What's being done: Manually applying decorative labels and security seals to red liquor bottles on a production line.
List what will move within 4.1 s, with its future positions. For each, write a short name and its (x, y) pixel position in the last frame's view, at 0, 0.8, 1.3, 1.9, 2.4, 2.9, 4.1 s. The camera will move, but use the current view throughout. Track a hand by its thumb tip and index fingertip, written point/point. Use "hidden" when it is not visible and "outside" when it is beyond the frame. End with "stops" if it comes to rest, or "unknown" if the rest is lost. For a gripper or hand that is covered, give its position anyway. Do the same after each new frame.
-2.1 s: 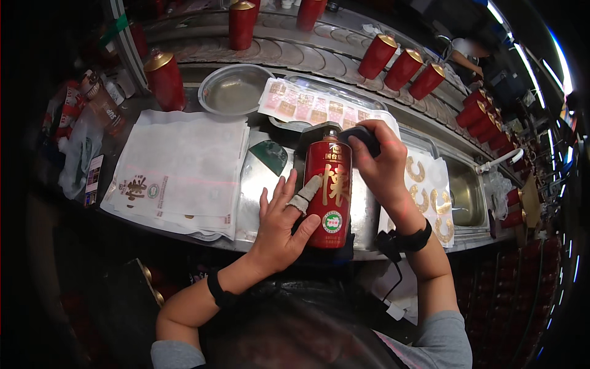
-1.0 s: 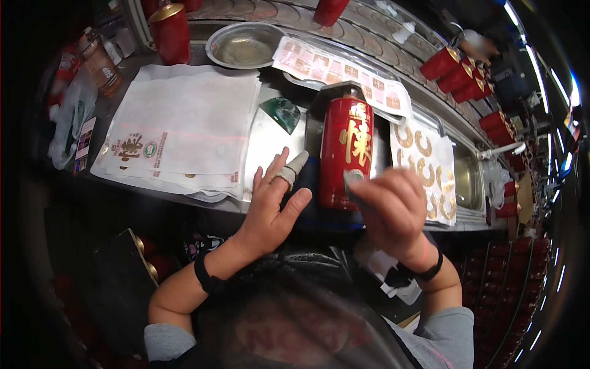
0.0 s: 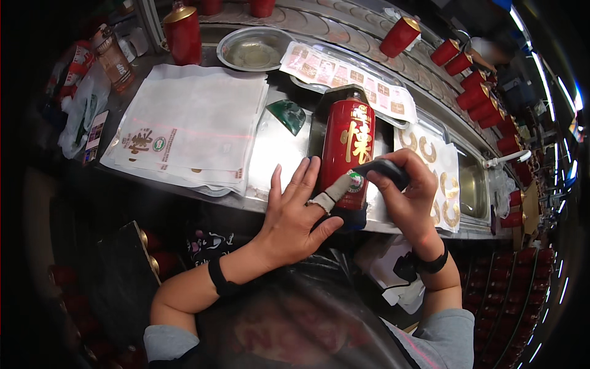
dark blue wiping cloth: (385, 172) (383, 214) (355, 211) (362, 210) (355, 208) (353, 206) (351, 211)
left hand: (337, 221)/(340, 179) (326, 217)/(330, 159) (333, 213)/(332, 150) (331, 210)/(332, 151) (328, 209)/(326, 149) (321, 206)/(321, 148) (316, 210)/(319, 151)
right hand: (375, 172)/(381, 163) (383, 198)/(383, 193) (354, 203)/(353, 201) (360, 201)/(366, 194) (356, 200)/(363, 194) (352, 199)/(359, 193) (351, 203)/(356, 198)

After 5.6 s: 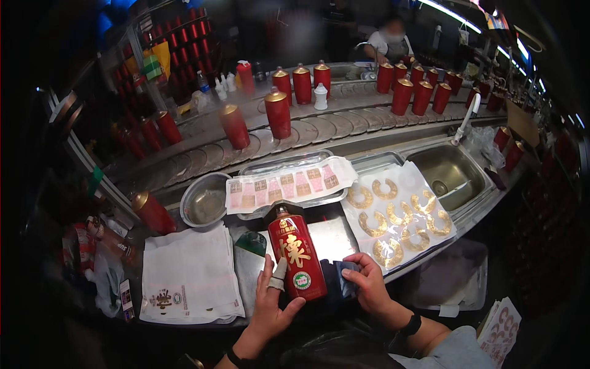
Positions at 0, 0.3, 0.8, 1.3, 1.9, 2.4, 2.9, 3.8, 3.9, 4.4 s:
dark blue wiping cloth: (346, 277) (339, 265) (324, 228) (320, 218) (309, 237) (295, 244) (314, 229) (340, 206) (350, 205) (335, 279)
left hand: (306, 299)/(280, 259) (302, 293)/(281, 255) (290, 265)/(278, 235) (280, 245)/(274, 221) (284, 257)/(280, 230) (294, 289)/(289, 258) (277, 298)/(268, 272) (274, 215)/(272, 219) (277, 210)/(271, 215) (285, 208)/(278, 210)
right hand: (343, 271)/(344, 260) (335, 261)/(343, 247) (320, 220)/(325, 213) (314, 213)/(320, 202) (305, 240)/(308, 225) (291, 249)/(289, 234) (301, 312)/(290, 309) (331, 205)/(335, 199) (342, 206)/(343, 196) (322, 299)/(327, 255)

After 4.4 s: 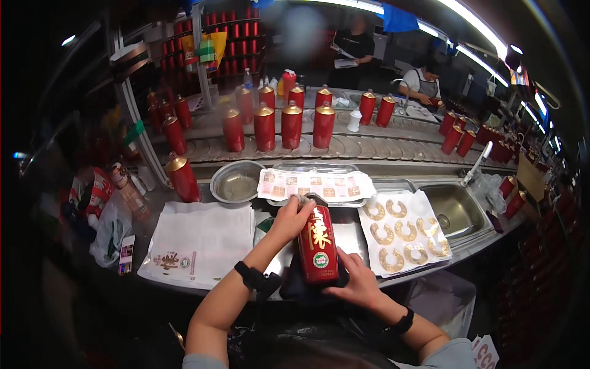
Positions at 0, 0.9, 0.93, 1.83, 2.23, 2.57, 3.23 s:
red liquor bottle with gold lettering: (317, 242) (299, 266) (296, 268) hidden hidden hidden hidden
dark blue wiping cloth: (342, 272) (337, 274) (334, 275) (306, 305) (307, 270) (306, 254) (308, 259)
left hand: (312, 202)/(303, 204) (282, 216)/(283, 220) (276, 221)/(277, 224) unknown
right hand: (326, 290)/(340, 249) (329, 300)/(327, 257) (327, 302)/(324, 258) (281, 301)/(274, 298) (281, 263)/(277, 266) (279, 251)/(275, 255) (287, 250)/(283, 254)

